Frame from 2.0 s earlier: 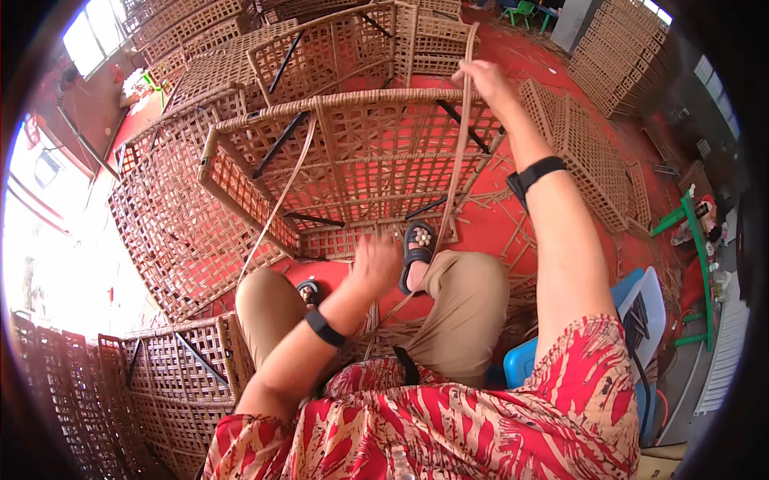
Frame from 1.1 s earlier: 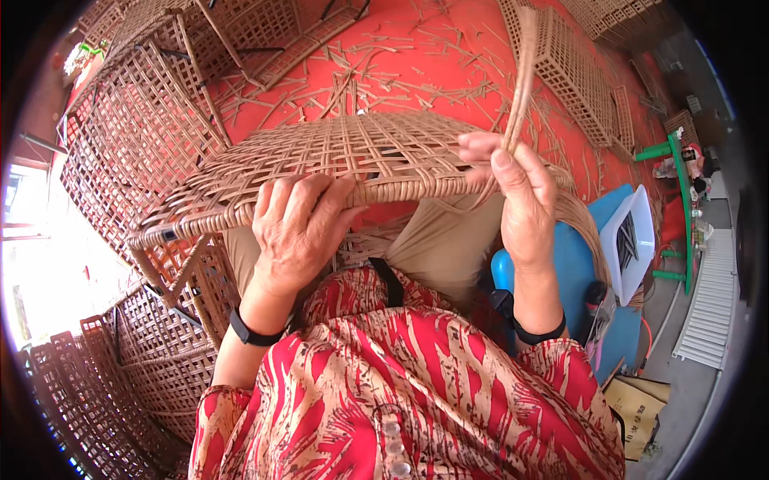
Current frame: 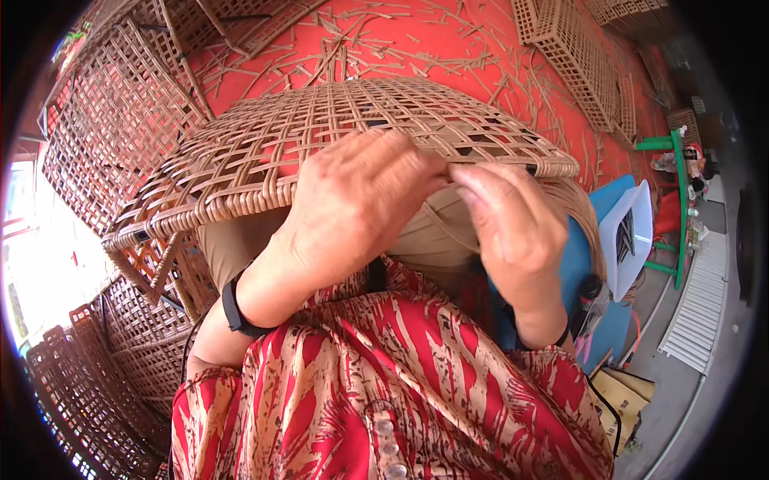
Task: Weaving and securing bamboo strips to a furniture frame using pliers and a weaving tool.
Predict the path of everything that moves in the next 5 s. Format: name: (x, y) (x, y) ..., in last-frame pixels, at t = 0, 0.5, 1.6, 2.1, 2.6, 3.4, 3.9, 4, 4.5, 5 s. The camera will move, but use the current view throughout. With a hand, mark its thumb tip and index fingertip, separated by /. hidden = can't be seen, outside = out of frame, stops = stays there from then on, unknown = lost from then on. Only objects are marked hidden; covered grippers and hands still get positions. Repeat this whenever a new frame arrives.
woven lattice furniture frame: (336, 132) (320, 128) (315, 130) (307, 135) (304, 138) (306, 148) (307, 144) (309, 143) (301, 153) (316, 161)
long tan bamboo strip: (445, 226) (464, 224) (456, 201) (441, 194) (454, 202) (463, 215) (464, 208) (466, 208) (459, 216) (445, 218)
left hand: (422, 191)/(432, 161) (410, 190)/(396, 152) (411, 188)/(405, 154) (405, 197)/(413, 157) (404, 188)/(422, 146) (418, 196)/(424, 157) (424, 197)/(419, 150) (421, 196)/(418, 151) (424, 202)/(422, 160) (387, 195)/(387, 181)
right hand: (467, 185)/(462, 170) (518, 188)/(509, 168) (492, 171)/(475, 154) (472, 182)/(471, 181) (470, 165)/(462, 157) (480, 165)/(486, 157) (461, 172)/(469, 163) (462, 175)/(468, 164) (463, 174)/(468, 165) (451, 181)/(460, 169)

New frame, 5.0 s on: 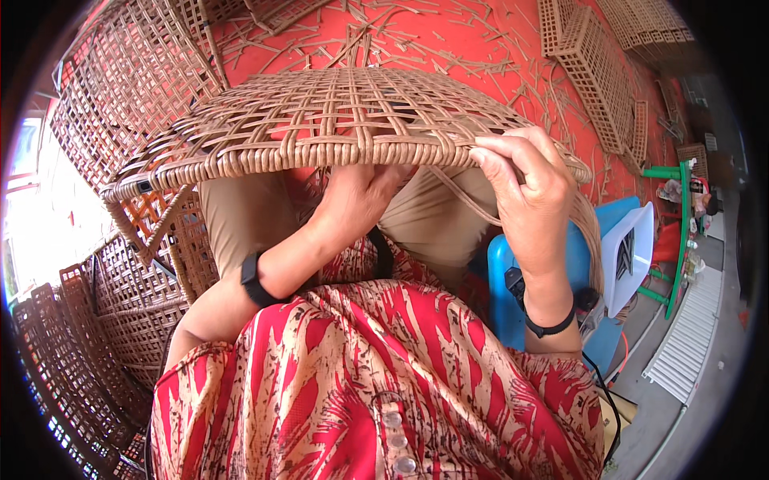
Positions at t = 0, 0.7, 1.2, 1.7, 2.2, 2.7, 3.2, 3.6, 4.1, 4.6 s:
woven lattice furniture frame: (342, 120) (344, 125) (330, 91) outside outside outside outside outside outside outside
long tan bamboo strip: (463, 197) (460, 205) (420, 127) (298, 18) outside outside outside outside outside outside
left hand: (408, 166)/(408, 153) (432, 154)/(435, 143) (408, 163)/(399, 158) (199, 181)/(195, 198) outside outside (353, 4)/(346, 0) outside (368, 73)/(345, 61) outside
right hand: (478, 154)/(488, 143) (480, 152)/(491, 147) (507, 38)/(501, 40) outside unknown

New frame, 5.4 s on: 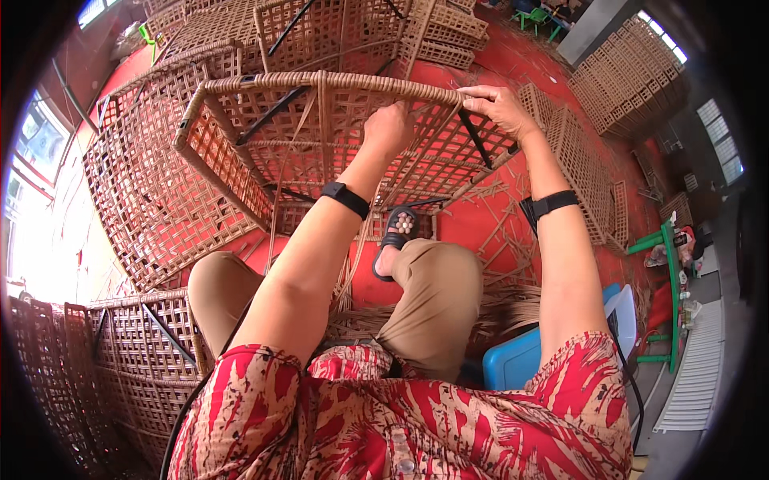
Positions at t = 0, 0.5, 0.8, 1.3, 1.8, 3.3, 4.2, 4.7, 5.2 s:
woven lattice furniture frame: (336, 146) (350, 146) (353, 145) (357, 144) (355, 145) (350, 165) (386, 212) (383, 201) (369, 195)
long tan bamboo strip: (430, 142) (435, 131) (443, 120) (447, 134) (436, 148) (435, 153) hidden hidden (208, 411)
left hand: (414, 116)/(402, 114) (431, 118)/(422, 116) (439, 117)/(432, 112) (462, 111)/(460, 120) (455, 106)/(457, 115) (436, 136)/(430, 137) unknown
right hand: (464, 98)/(458, 93) (462, 99)/(457, 83) (463, 100)/(461, 83) (473, 101)/(464, 85) (465, 100)/(457, 83) (445, 104)/(451, 88) (467, 139)/(467, 128) (465, 129)/(474, 105) (455, 109)/(461, 98)

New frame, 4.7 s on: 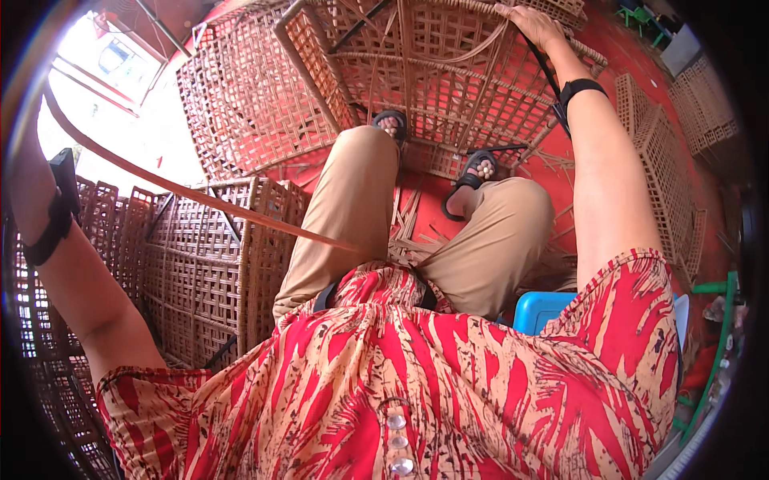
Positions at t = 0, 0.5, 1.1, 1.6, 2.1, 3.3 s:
woven lattice furniture frame: (433, 78) (418, 69) (415, 62) (422, 54) (409, 40) (414, 43)
long tan bamboo strip: hidden (197, 180) (197, 159) (454, 34) (461, 38) (493, 58)
right hand: (501, 13)/(514, 7) outside outside outside outside (493, 9)/(492, 11)

